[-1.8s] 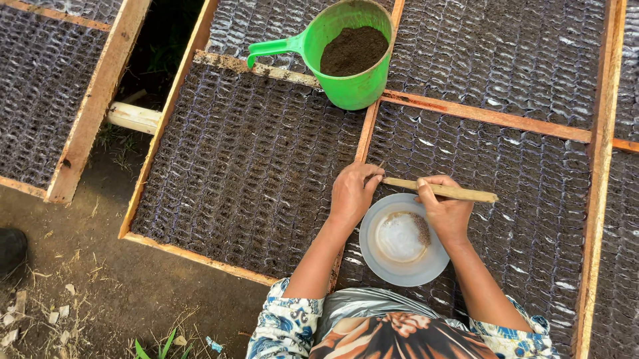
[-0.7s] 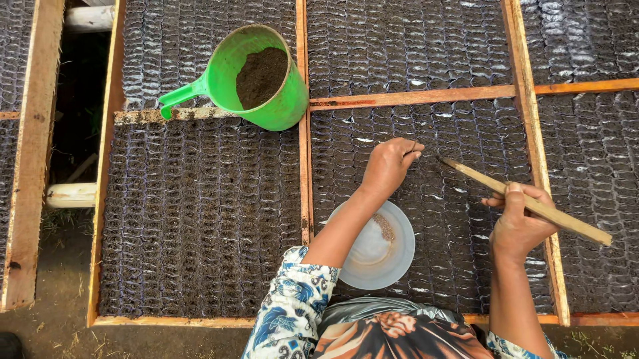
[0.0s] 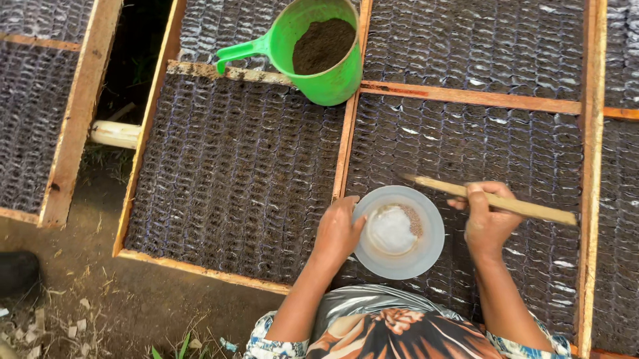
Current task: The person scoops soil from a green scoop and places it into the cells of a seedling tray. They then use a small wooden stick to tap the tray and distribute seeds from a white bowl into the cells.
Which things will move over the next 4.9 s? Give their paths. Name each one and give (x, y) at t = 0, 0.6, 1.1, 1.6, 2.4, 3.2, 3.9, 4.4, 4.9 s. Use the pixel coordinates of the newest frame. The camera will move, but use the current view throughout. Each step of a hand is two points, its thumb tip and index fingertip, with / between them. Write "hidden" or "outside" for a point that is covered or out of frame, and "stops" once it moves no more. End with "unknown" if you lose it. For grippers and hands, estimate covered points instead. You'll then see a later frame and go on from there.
translucent white seed bowl: (397, 232) (397, 241) (370, 257) (334, 270) (320, 278) (308, 287) (312, 290) stops
pointed wooden stick: (489, 199) (419, 179) (424, 184) (414, 193) (414, 217) (419, 229) (417, 242) (411, 243) (423, 259)
left hand: (362, 217)/(361, 212) (361, 247)/(359, 235) (333, 271)/(331, 259) (302, 295)/(301, 267) (279, 299)/(280, 272) (270, 306)/(270, 280) (273, 311)/(274, 284) (277, 313)/(277, 282) (275, 316)/(275, 288)
right hand: (474, 185)/(470, 191) (402, 171)/(402, 174) (406, 175)/(405, 178) (398, 184)/(399, 189) (394, 204)/(397, 208) (402, 215)/(403, 219) (400, 229)/(402, 231) (394, 230)/(396, 232) (406, 243)/(404, 246)

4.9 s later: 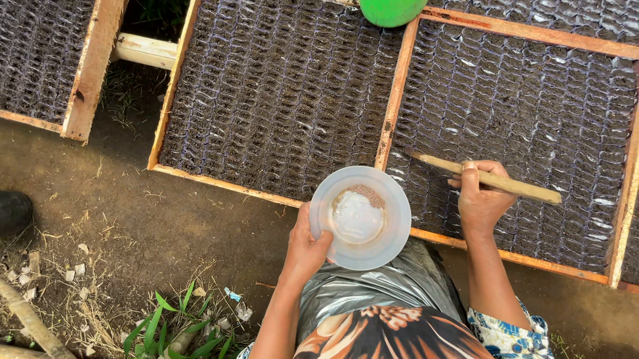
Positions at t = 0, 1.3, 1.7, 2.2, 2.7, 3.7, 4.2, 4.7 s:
translucent white seed bowl: (359, 217) (350, 224) (350, 224) (352, 224) (348, 225) (339, 227) stops
pointed wooden stick: (484, 177) (467, 181) (464, 179) (483, 189) (462, 188) (474, 201) (466, 207) (465, 214)
left hand: (321, 234)/(320, 209) (312, 240)/(312, 216) (311, 240)/(311, 216) (314, 238)/(314, 215) (309, 240)/(309, 217) (304, 246)/(305, 222) (303, 247)/(304, 222) (300, 244)/(300, 218)
right hand: (468, 162)/(465, 166) (450, 167)/(449, 171) (448, 167)/(446, 170) (466, 174)/(465, 179) (446, 175)/(444, 178) (456, 188)/(454, 192) (450, 195)/(447, 199) (448, 202)/(444, 205)

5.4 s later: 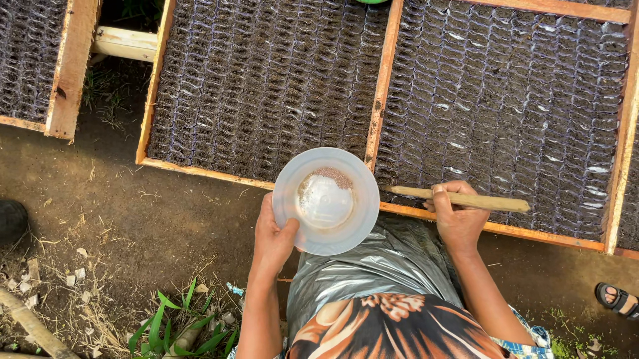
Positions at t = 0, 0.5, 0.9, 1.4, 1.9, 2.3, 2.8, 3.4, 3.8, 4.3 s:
translucent white seed bowl: (326, 200) (324, 199) (326, 198) (333, 196) (332, 196) (338, 195) (340, 195) (342, 190) (342, 185) (347, 182)
pointed wooden stick: (455, 198) (468, 209) (456, 211) (489, 220) (499, 220) (483, 210) (486, 203) (494, 195) (485, 192) (484, 177)
left hand: (291, 223)/(288, 198) (292, 220)/(287, 194) (290, 219)/(286, 194) (294, 214)/(291, 190) (295, 212)/(292, 189) (302, 213)/(301, 187) (302, 212)/(303, 186) (304, 209)/(305, 184) (306, 208)/(303, 181) (311, 204)/(310, 178)
right hand: (437, 187)/(434, 192) (451, 196)/(450, 199) (438, 199)/(437, 202) (470, 207)/(466, 209) (480, 205)/(477, 208) (467, 197)/(465, 201) (468, 190)/(465, 192) (472, 181)/(471, 183) (470, 180)/(468, 184) (468, 168)/(468, 170)

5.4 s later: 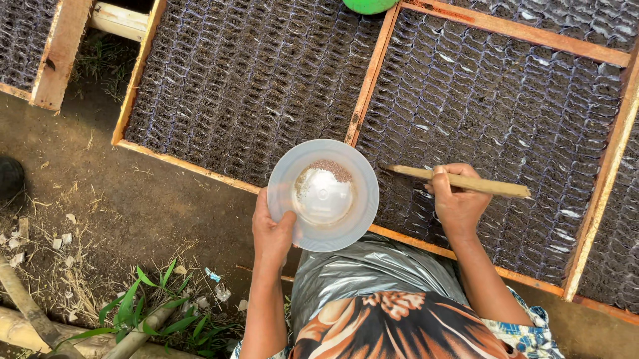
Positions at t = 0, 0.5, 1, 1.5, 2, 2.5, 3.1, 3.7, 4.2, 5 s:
translucent white seed bowl: (323, 195) (326, 196) (332, 193) (332, 190) (330, 173) (326, 160) (330, 140) (329, 135) stops
pointed wooden stick: (456, 181) (469, 174) (473, 170) (466, 164) (465, 151) (483, 153) (468, 152) (469, 144) (482, 139) (472, 127)
left hand: (285, 214)/(282, 192) (288, 215)/(286, 195) (293, 211)/(290, 193) (296, 207)/(295, 192) (290, 187)/(291, 172) (286, 173)/(287, 154) (290, 154)/(294, 132) (289, 147)/(292, 125) (289, 147)/(293, 125) (290, 141)/(294, 119)
right hand: (439, 169)/(439, 171) (450, 160)/(449, 163) (455, 156)/(453, 160) (449, 153)/(449, 156) (448, 141)/(447, 144) (464, 137)/(462, 140) (454, 139)/(452, 142) (454, 129)/(453, 133) (465, 122)/(463, 125) (459, 113)/(457, 117)

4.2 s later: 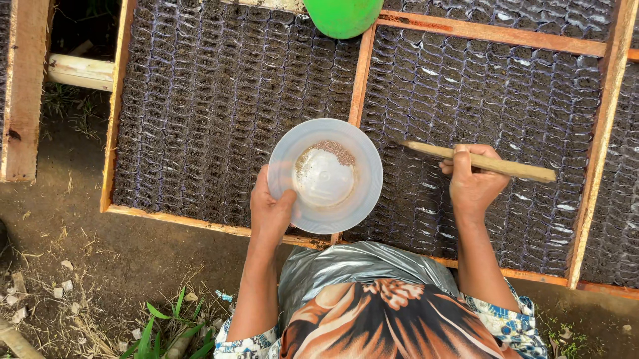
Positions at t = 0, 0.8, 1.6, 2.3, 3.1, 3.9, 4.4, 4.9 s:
translucent white seed bowl: (326, 176) (327, 171) (326, 167) (326, 164) stops
pointed wooden stick: (477, 161) (466, 149) (466, 140) (464, 134) (476, 122) (476, 103) (477, 102) (470, 95)
left hand: (287, 195)/(287, 170) (287, 188)/(287, 163) (285, 180)/(286, 159) (285, 178)/(286, 155) (283, 179)/(284, 156) (285, 175)/(287, 154) stops
right hand: (458, 145)/(456, 148) (452, 136)/(450, 140) (451, 126)/(450, 132) (450, 118)/(449, 125) (461, 107)/(458, 112) (458, 88)/(456, 92) (465, 87)/(462, 91) (456, 80)/(453, 86)

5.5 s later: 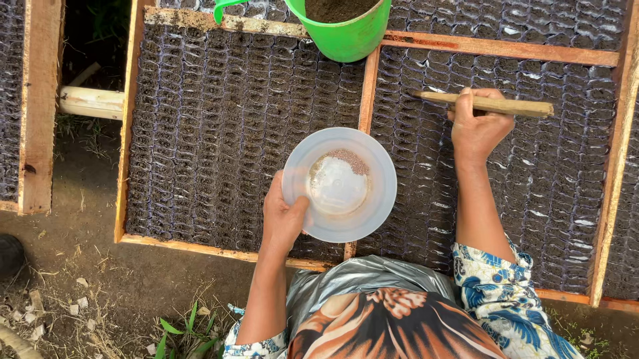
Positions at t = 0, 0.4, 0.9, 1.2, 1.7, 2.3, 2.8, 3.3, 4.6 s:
pointed wooden stick: (482, 103) (492, 91) (491, 85) (484, 75) (491, 64) (490, 56) (503, 71) (497, 77) (499, 95)
left hand: (298, 199)/(300, 177) (297, 204)/(299, 181) (295, 201)/(296, 178) (300, 200)/(303, 178) (297, 201)/(300, 179) (297, 200)/(299, 178) (300, 197)/(302, 173) (311, 196)/(319, 169) (311, 195)/(316, 170)
right hand: (467, 88)/(464, 94) (476, 78)/(472, 84) (477, 75)/(474, 80) (469, 63)/(465, 71) (477, 53)/(473, 62) (478, 45)/(472, 47) (496, 55)/(488, 63) (487, 62)/(482, 66) (490, 80)/(485, 84)

